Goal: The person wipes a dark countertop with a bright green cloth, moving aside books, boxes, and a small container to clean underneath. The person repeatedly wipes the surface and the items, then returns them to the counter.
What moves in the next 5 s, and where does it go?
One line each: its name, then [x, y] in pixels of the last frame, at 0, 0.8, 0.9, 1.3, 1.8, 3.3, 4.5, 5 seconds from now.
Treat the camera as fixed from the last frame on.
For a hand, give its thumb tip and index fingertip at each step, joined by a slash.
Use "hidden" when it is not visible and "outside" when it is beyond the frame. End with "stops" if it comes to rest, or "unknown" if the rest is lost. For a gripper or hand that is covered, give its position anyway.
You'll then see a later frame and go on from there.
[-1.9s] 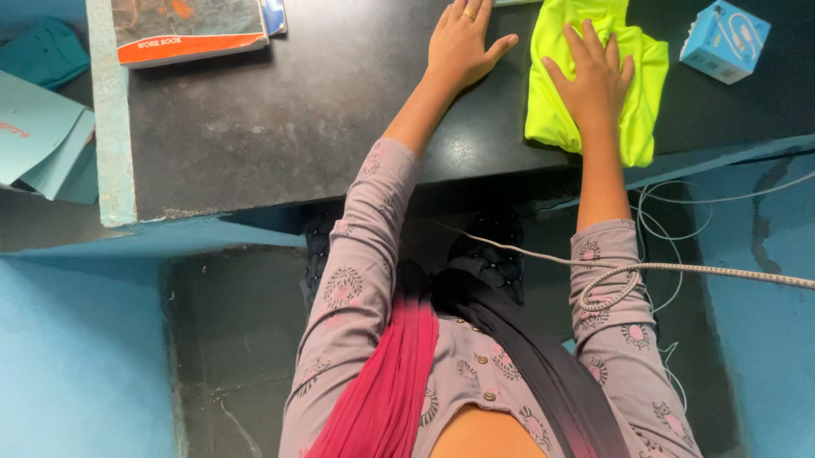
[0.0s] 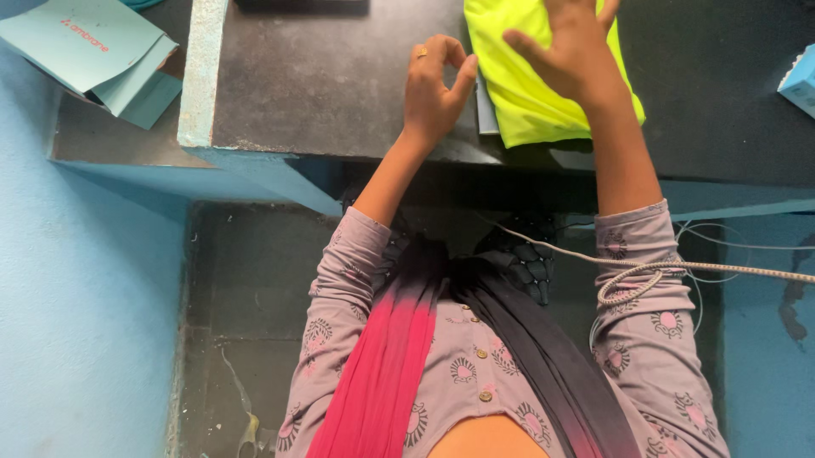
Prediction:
bright green cloth: hidden [526, 4] outside outside [532, 91] [660, 76] [698, 123] [698, 121]
gray-blue notebook: [488, 108] [488, 108] [488, 108] [488, 108] [488, 108] [488, 108] [427, 36] outside
left hand: [474, 66]/[459, 58] [492, 149]/[460, 53] [490, 148]/[459, 54] [492, 144]/[462, 50] [491, 140]/[455, 35] [489, 153]/[468, 62] [316, 54]/[330, 6] outside

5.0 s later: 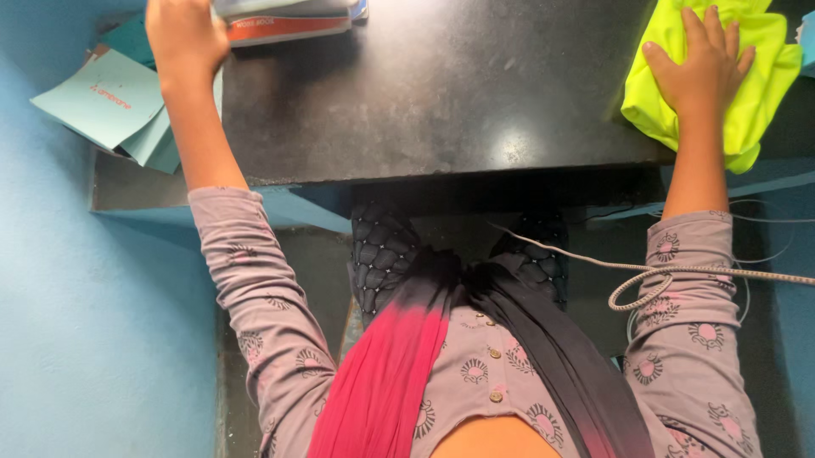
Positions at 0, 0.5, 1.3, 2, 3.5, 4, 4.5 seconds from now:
bright green cloth: [713, 76] [715, 83] [713, 79] [709, 97] [598, 70] [634, 57] [624, 68]
gray-blue notebook: [280, 6] [270, 22] [263, 23] outside [273, 11] stops
left hand: [231, 33]/outside [351, 24]/outside [332, 40]/[311, 21] [344, 27]/[320, 13] [496, 25]/[483, 7] unknown
right hand: [648, 48]/[688, 9] [654, 53]/[687, 11] [651, 49]/[688, 5] [651, 60]/[686, 20] [530, 81]/[551, 27] [549, 79]/[574, 26] [562, 59]/[591, 14]

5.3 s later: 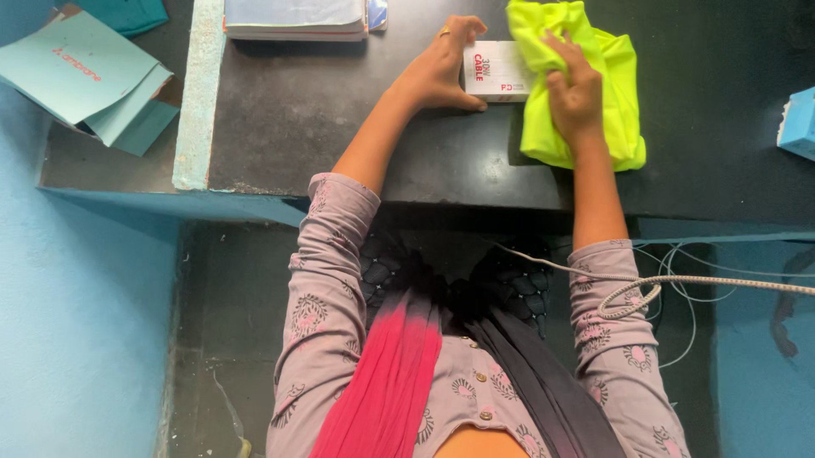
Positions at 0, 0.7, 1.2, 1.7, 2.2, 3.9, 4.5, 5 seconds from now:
bright green cloth: [579, 87] [599, 103] [653, 128] [648, 126] [652, 122] [637, 144] [652, 122] [538, 93]
white cable box: [499, 70] [504, 63] [443, 132] [278, 76] [258, 63] [256, 81] stops
small blue box: [798, 123] [798, 123] [798, 123] [798, 123] [798, 123] [557, 64] [468, 91] [472, 94]
left hand: [478, 108]/[478, 28] [478, 100]/[465, 8] [412, 164]/[418, 112] [255, 109]/[237, 62] [242, 112]/[245, 70] [525, 87]/[535, 43] [448, 131]/[450, 32] [469, 128]/[462, 44]
right hand: [547, 72]/[543, 43] [550, 88]/[557, 52] [598, 99]/[627, 68] [597, 98]/[626, 67] [591, 98]/[623, 64] [580, 106]/[609, 73] [607, 89]/[621, 60] [506, 88]/[488, 53]

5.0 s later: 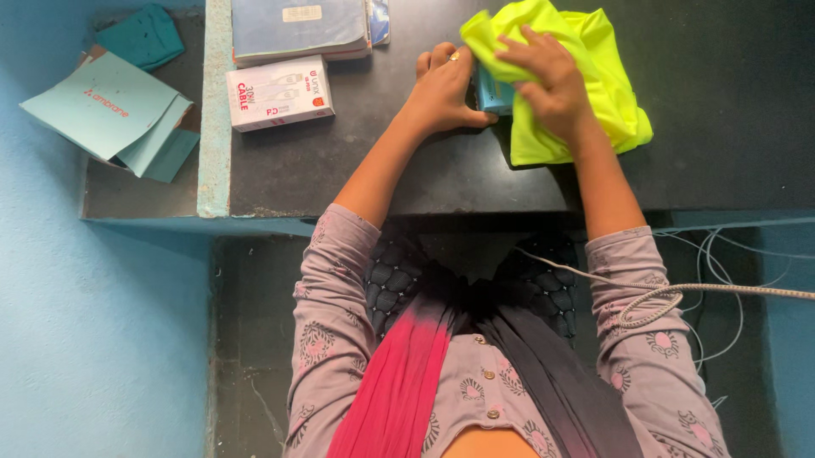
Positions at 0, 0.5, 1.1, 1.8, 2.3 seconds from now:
bright green cloth: [563, 83] [560, 92] [651, 124] [674, 124] [681, 133]
small blue box: [493, 89] [486, 83] [478, 76] [376, 100] [357, 102]
left hand: [491, 123]/[479, 40] [489, 118]/[460, 16] [465, 111]/[453, 36] [425, 126]/[399, 83] [387, 139]/[366, 104]
right hand: [529, 80]/[509, 47] [476, 99]/[479, 57] [575, 106]/[598, 68] [592, 104]/[625, 65] [614, 90]/[625, 69]

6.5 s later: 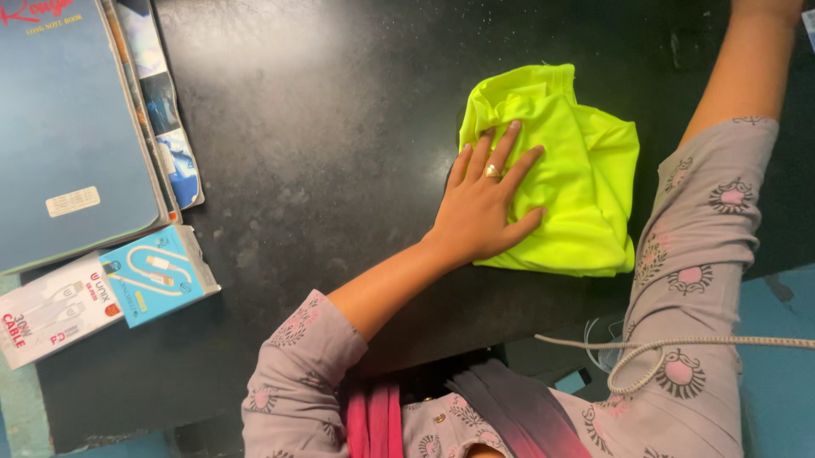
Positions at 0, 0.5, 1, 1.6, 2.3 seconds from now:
bright green cloth: [550, 176] [611, 240] [601, 194] [449, 248] [447, 244]
white jar with blue lid: hidden [482, 161] [411, 199] [411, 206] [352, 359]
left hand: [539, 214]/[536, 149] [484, 199]/[493, 190] [437, 225]/[358, 178] [435, 230]/[391, 179] [371, 383]/[333, 325]

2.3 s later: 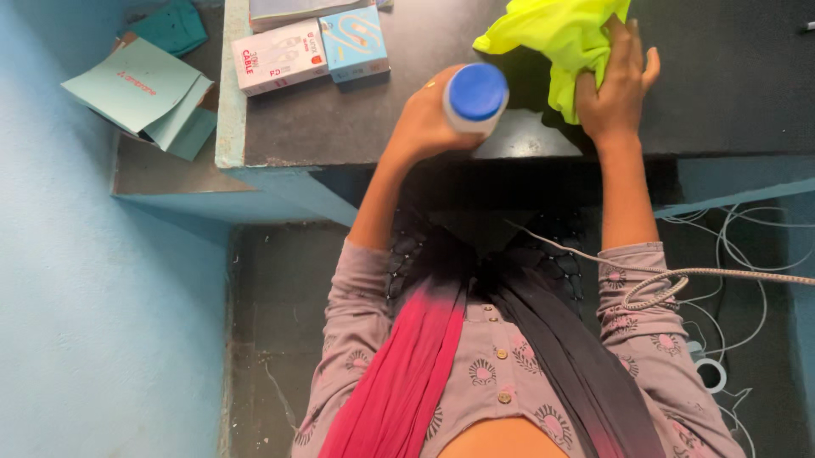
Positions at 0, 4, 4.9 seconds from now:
bright green cloth: [560, 41] [624, 10] [813, 65]
white jar with blue lid: [475, 100] [275, 101] [282, 87]
left hand: [483, 127]/[471, 63] [319, 136]/[238, 117] [313, 117]/[261, 102]
right hand: [596, 72]/[612, 19] outside [791, 39]/outside

